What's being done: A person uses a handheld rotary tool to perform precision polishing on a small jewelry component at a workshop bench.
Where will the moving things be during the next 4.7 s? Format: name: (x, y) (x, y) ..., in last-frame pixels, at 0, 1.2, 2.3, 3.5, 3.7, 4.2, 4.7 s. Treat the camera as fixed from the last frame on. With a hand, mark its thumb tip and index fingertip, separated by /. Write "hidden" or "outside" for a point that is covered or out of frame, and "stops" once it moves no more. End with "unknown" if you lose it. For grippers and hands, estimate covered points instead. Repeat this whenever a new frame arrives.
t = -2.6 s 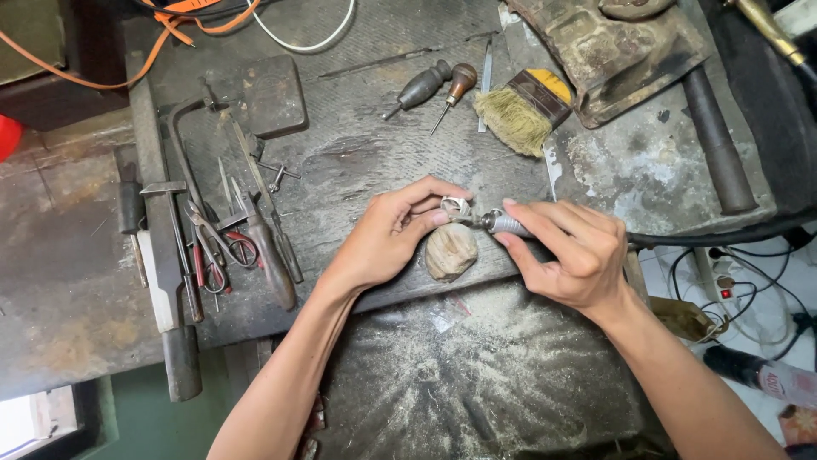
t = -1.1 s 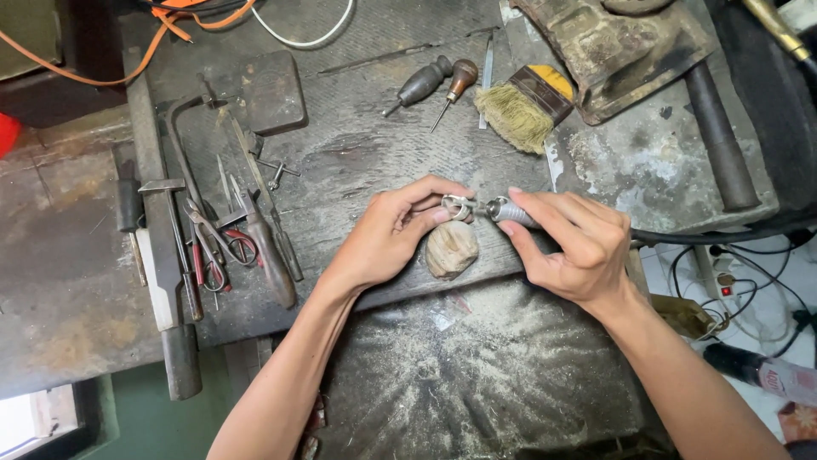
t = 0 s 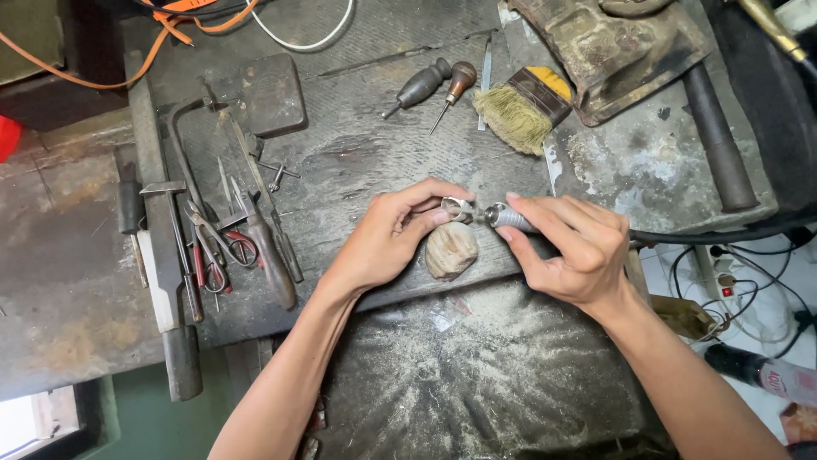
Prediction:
left hand: (446, 212)/(473, 188) (442, 207)/(454, 190) (450, 213)/(461, 189) (451, 212)/(466, 192) stops
right hand: (503, 224)/(506, 202) (516, 219)/(524, 198) (500, 223)/(507, 203) (500, 220)/(506, 198) stops

